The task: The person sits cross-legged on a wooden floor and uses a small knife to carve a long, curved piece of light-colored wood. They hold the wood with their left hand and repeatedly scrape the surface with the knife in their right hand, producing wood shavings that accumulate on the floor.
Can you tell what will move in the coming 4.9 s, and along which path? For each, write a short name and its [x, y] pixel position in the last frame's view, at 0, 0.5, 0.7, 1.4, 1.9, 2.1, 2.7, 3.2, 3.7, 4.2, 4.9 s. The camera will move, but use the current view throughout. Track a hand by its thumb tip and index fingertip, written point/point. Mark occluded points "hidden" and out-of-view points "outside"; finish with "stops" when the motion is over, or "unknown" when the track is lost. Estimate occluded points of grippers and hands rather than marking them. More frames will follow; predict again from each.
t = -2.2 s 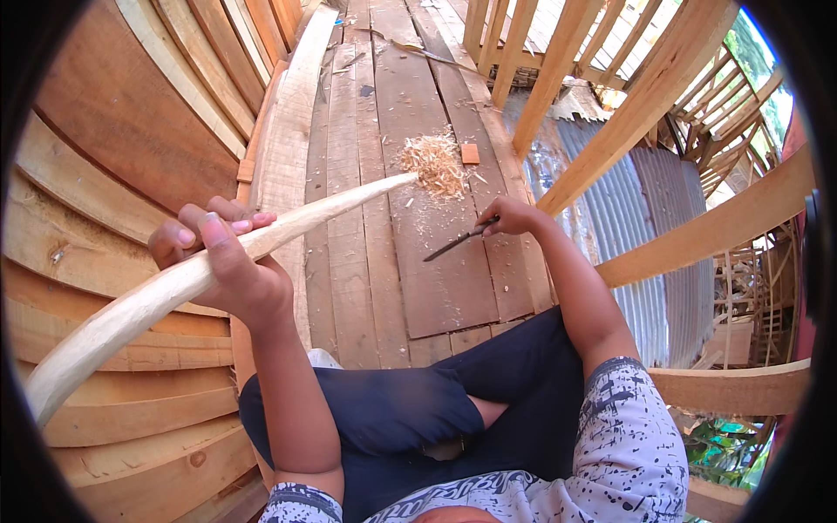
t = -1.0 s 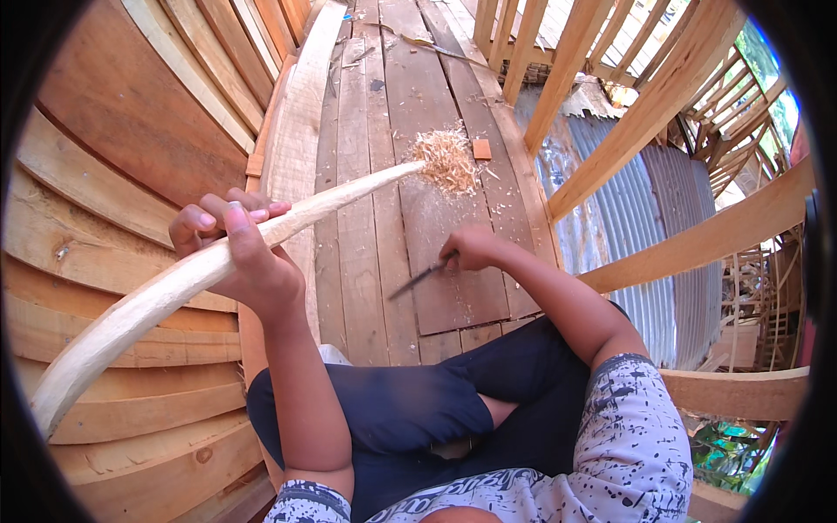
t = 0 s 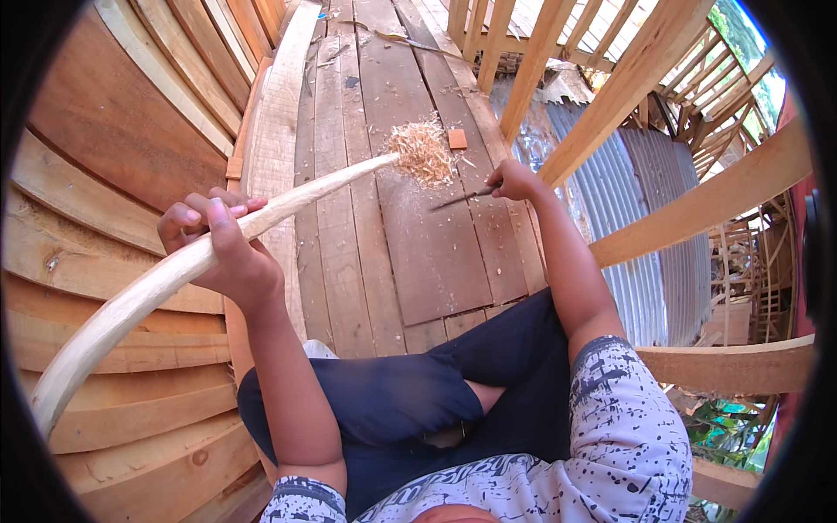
long curved light wooden stick: [203, 254] [207, 242] [203, 233] [171, 259] [171, 254] [163, 260] [165, 288] [173, 307] [215, 228] [266, 212] [268, 219]
small carving knife: [471, 196] [467, 172] [474, 171] [458, 208] [478, 209] [453, 201] [470, 178] [437, 198] [408, 188] [401, 190] [376, 190]
left hand: [218, 196]/[200, 214] [240, 187]/[218, 194] [248, 181]/[218, 184] [255, 194]/[225, 197] [249, 190]/[221, 195] [239, 195]/[214, 199] [269, 231]/[227, 192] [240, 247]/[200, 207] [257, 165]/[220, 128] [229, 187]/[224, 142] [230, 187]/[226, 200]
right hand: [499, 201]/[491, 190] [490, 196]/[490, 189] [475, 214]/[479, 201] [422, 240]/[462, 220] [435, 228]/[470, 210] [425, 232]/[458, 209] [472, 194]/[473, 197] [457, 208]/[459, 209] [414, 196]/[428, 212] [417, 201]/[429, 219] [386, 204]/[397, 223]

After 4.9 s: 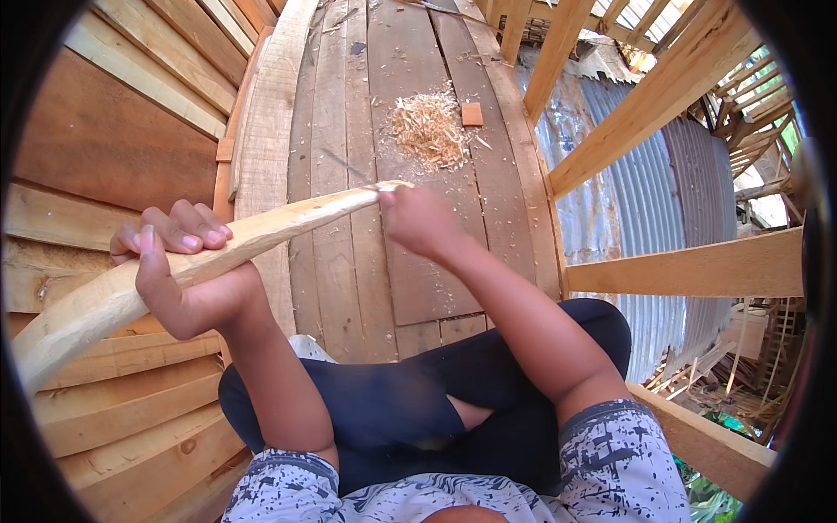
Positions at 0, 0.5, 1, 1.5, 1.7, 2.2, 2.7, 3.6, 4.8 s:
long curved light wooden stick: [196, 259] [201, 255] [185, 255] [184, 252] [185, 251] [179, 257] [186, 255] [192, 251] [186, 255]
small carving knife: [364, 178] [346, 199] [369, 182] [372, 178] [345, 199] [379, 191] [384, 185] [363, 177] [365, 193]
left hand: [149, 234]/[152, 244] [141, 234]/[148, 253] [145, 226]/[146, 243] [146, 217]/[157, 248] [145, 222]/[159, 249] [145, 221]/[156, 246] [163, 244]/[148, 231] [150, 224]/[145, 233] [151, 224]/[152, 236]
right hand: [374, 196]/[389, 215] [365, 207]/[384, 216] [382, 202]/[394, 209] [383, 204]/[398, 211] [374, 209]/[391, 216] [400, 207]/[415, 215] [402, 209]/[412, 217] [382, 199]/[394, 212] [379, 206]/[393, 214]

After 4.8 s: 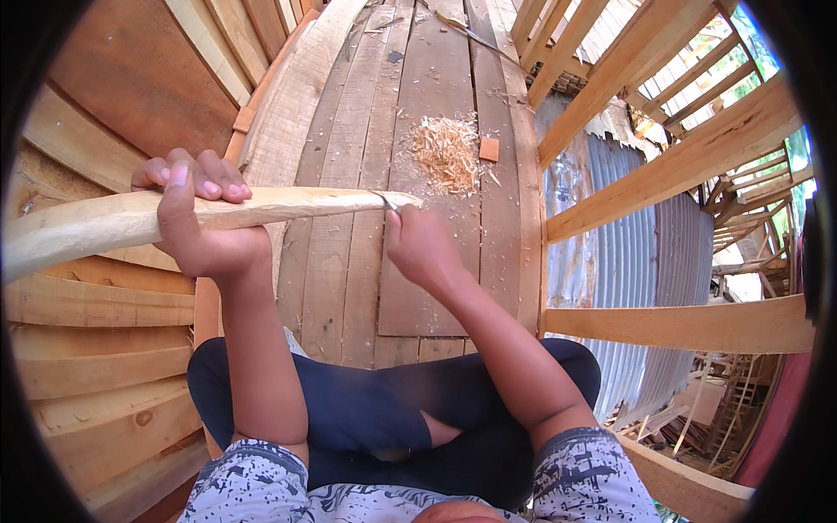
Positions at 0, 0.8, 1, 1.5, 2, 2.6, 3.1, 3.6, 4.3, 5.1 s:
long curved light wooden stick: [209, 211] [172, 200] [166, 196] [189, 212] [181, 209] [165, 210] [160, 200] [157, 212] [176, 191] [185, 167]
small carving knife: [382, 197] [411, 194] [378, 177] [378, 177] [387, 176] [391, 176] [392, 173] [385, 180] [376, 188] [423, 193]
left hand: [180, 163]/[176, 178] [167, 129]/[101, 193] [172, 121]/[57, 188] unknown
right hand: [393, 214]/[402, 225] [403, 208]/[426, 204] [366, 221]/[388, 196] [378, 208]/[388, 196] [386, 206]/[392, 195] [388, 207]/[393, 195] [390, 208]/[396, 196] [401, 207]/[408, 217] [385, 204]/[392, 216] [421, 204]/[425, 221]

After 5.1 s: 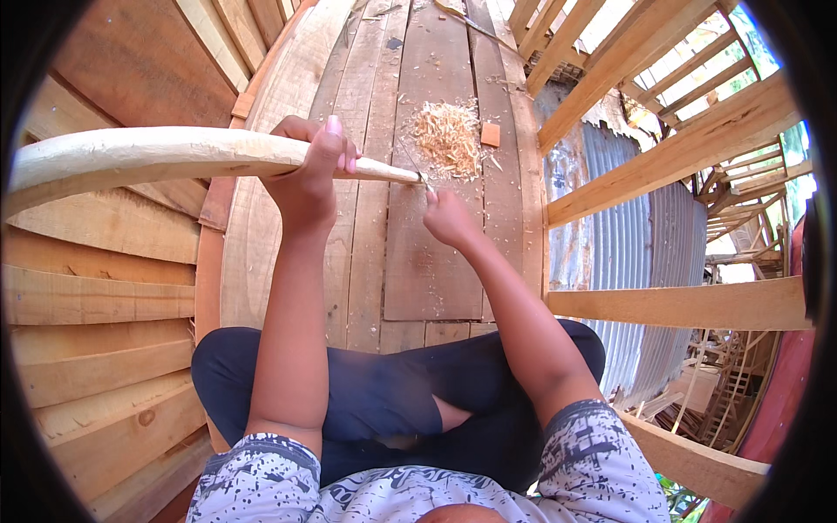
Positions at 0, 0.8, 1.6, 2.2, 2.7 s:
long curved light wooden stick: [190, 152] [191, 151] [213, 146] [214, 147] [202, 181]
small carving knife: [422, 178] [393, 169] [421, 176] [416, 176] [370, 163]
left hand: [335, 118]/[320, 149] [335, 117]/[320, 145] [351, 119]/[335, 148] [331, 115]/[317, 147] [334, 150]/[314, 178]
right hand: [421, 189]/[424, 205] [406, 184]/[414, 203] [424, 191]/[426, 207] [414, 186]/[419, 202] [395, 189]/[398, 204]

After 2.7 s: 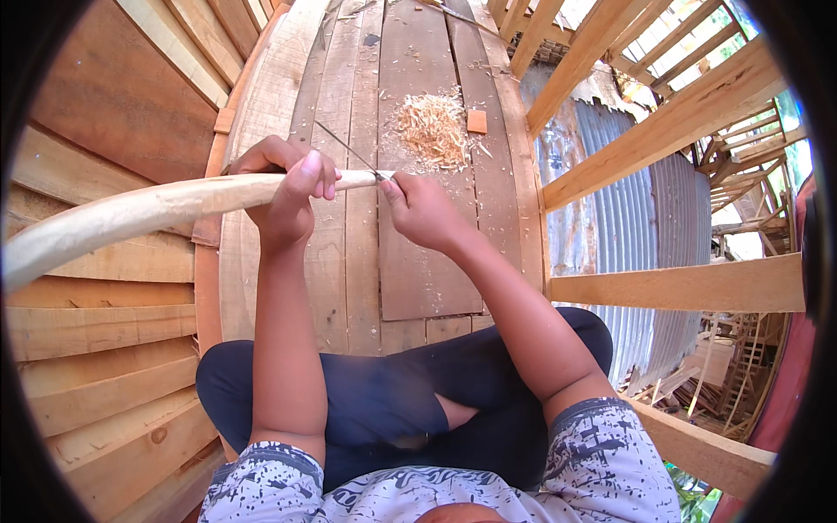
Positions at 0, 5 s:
long curved light wooden stick: [183, 200] [99, 165]
right hand: [389, 186]/[394, 200] [367, 188]/[377, 186]

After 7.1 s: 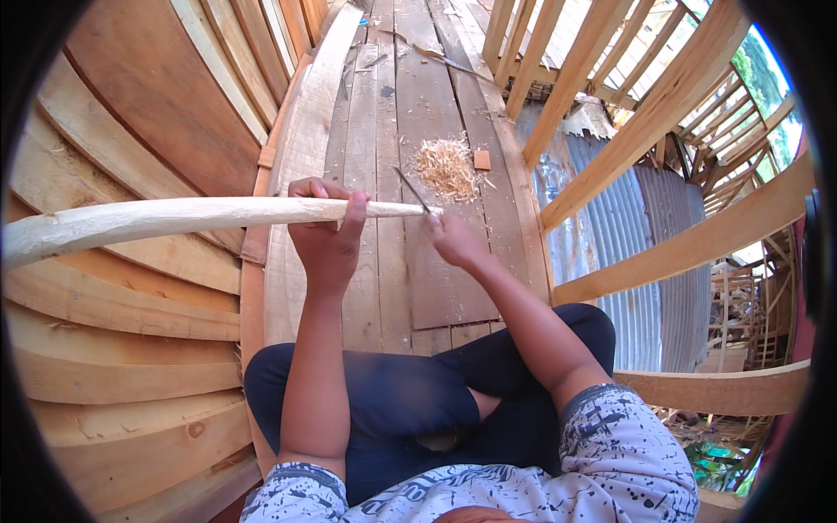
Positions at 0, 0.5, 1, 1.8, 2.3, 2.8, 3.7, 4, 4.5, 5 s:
long curved light wooden stick: [209, 213] [217, 223] [234, 219] [234, 223] [228, 227] [233, 230] [262, 217] [267, 213] [265, 216] [269, 207]
small carving knife: [418, 197] [393, 196] [415, 197] [418, 196] [419, 208] [403, 199] [432, 201] [423, 195] [404, 205] [394, 193]
left hand: [359, 194]/[328, 193] [353, 196]/[318, 196] [352, 193]/[318, 194] [361, 196]/[324, 196] [355, 197]/[322, 197] [359, 198]/[320, 197] [353, 194]/[315, 195] [355, 189]/[319, 191] [347, 191]/[310, 193] [345, 188]/[303, 190]

